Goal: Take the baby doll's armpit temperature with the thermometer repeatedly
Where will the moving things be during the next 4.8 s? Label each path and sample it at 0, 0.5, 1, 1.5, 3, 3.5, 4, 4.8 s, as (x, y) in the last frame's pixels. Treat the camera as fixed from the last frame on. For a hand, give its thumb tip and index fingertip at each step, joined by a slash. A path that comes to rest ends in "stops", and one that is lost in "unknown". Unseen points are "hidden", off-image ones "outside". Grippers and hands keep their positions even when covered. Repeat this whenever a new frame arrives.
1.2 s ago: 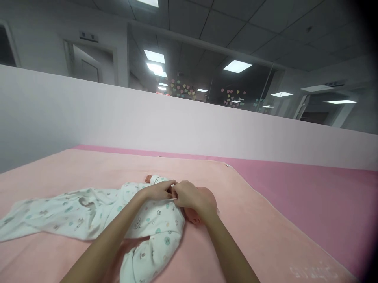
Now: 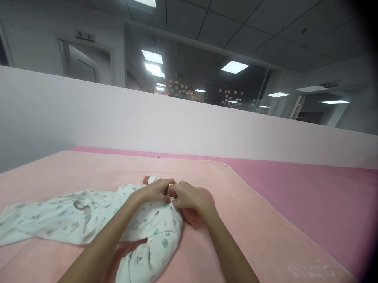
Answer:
left hand: (169, 201)/(174, 193) (171, 200)/(175, 194) (173, 199)/(176, 193) (153, 202)/(161, 192) (150, 200)/(151, 205) (154, 199)/(155, 203) (154, 200)/(154, 203) (150, 205)/(153, 204)
right hand: (179, 201)/(175, 202) (178, 197)/(174, 200) (179, 197)/(175, 198) (173, 196)/(169, 202) (159, 203)/(156, 206) (161, 202)/(157, 204) (157, 200)/(156, 201) (160, 202)/(156, 206)

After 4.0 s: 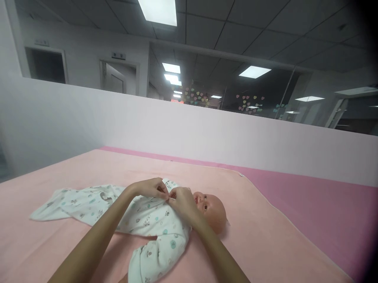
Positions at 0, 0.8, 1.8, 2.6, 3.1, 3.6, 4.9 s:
left hand: (166, 198)/(165, 201) (162, 203)/(164, 203) (148, 201)/(153, 198) (147, 199)/(152, 202) (148, 198)/(154, 199) (144, 196)/(150, 200) (145, 199)/(149, 198)
right hand: (169, 199)/(167, 200) (171, 201)/(168, 205) (162, 199)/(160, 200) (154, 204)/(152, 206) (151, 208)/(148, 207) (152, 201)/(147, 202) (152, 198)/(150, 196)

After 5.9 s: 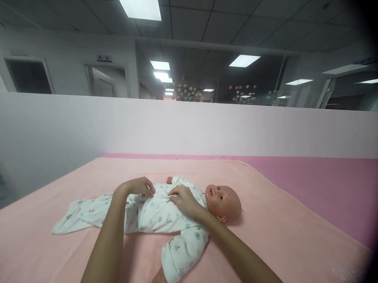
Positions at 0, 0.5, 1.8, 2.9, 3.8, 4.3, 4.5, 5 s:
left hand: (150, 196)/(153, 195) (163, 198)/(166, 195) (165, 192)/(166, 193) (154, 201)/(155, 200) (164, 210)/(165, 205) (156, 201)/(156, 200) (153, 199)/(153, 197) (151, 200)/(149, 201)
right hand: (172, 198)/(166, 197) (170, 195)/(168, 198) (183, 192)/(180, 193) (242, 206)/(239, 202) (242, 204)/(239, 202) (243, 202)/(238, 204) (243, 199)/(238, 205) (242, 194)/(236, 202)

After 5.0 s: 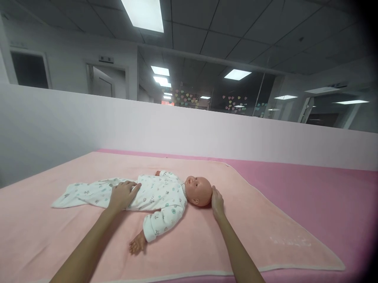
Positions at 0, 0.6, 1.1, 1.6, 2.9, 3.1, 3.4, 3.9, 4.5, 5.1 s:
left hand: (140, 185)/(138, 188) (140, 196)/(138, 188) (139, 199)/(134, 194) (136, 201)/(129, 197) (102, 192)/(104, 190) unknown
right hand: (214, 185)/(209, 191) (207, 183)/(206, 181) (205, 185)/(204, 181) (206, 186)/(204, 183) (225, 187)/(223, 188) (230, 191)/(228, 193) (231, 192)/(228, 194) (218, 199)/(217, 198) (215, 198)/(214, 199) (213, 152)/(212, 154)

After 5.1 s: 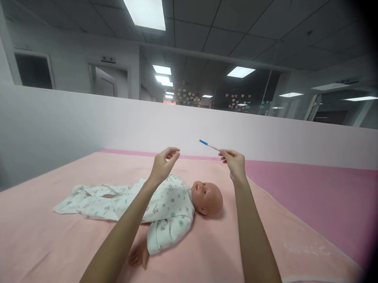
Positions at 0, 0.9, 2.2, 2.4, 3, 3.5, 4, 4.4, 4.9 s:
glass thermometer with blue end: (211, 146) (182, 149) (184, 148) (183, 147) (182, 149) (180, 149) stops
left hand: (179, 154)/(181, 153) (171, 146)/(169, 146) (173, 144)/(171, 146) (171, 142)/(170, 144) (168, 144)/(166, 150) (166, 142)/(164, 150) (165, 142)/(162, 153) (165, 141)/(163, 151) (163, 143)/(162, 149)
right hand: (222, 153)/(220, 154) (199, 151)/(195, 148) (199, 149)/(195, 147) (198, 150)/(195, 147) (199, 147)/(196, 157) (199, 145)/(196, 158) (196, 146)/(192, 155) (196, 149)/(193, 149) (195, 148)/(193, 148)

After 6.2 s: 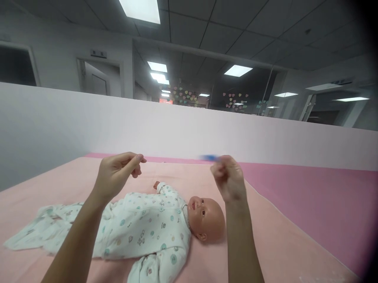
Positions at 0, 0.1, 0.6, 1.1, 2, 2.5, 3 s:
glass thermometer with blue end: (215, 159) (192, 165) (185, 167) (216, 177) (228, 225) (228, 228) (228, 231)
left hand: (141, 159)/(142, 169) (142, 159)/(142, 168) (143, 161)/(143, 170) (149, 164)/(148, 172) (151, 167)/(151, 173) (175, 185)/(172, 191) (179, 205)/(175, 214)
right hand: (218, 157)/(214, 162) (205, 159)/(206, 164) (204, 160)/(203, 165) (223, 175)/(224, 177) (234, 226)/(234, 232) (217, 199)/(216, 203) (183, 213)/(182, 218)

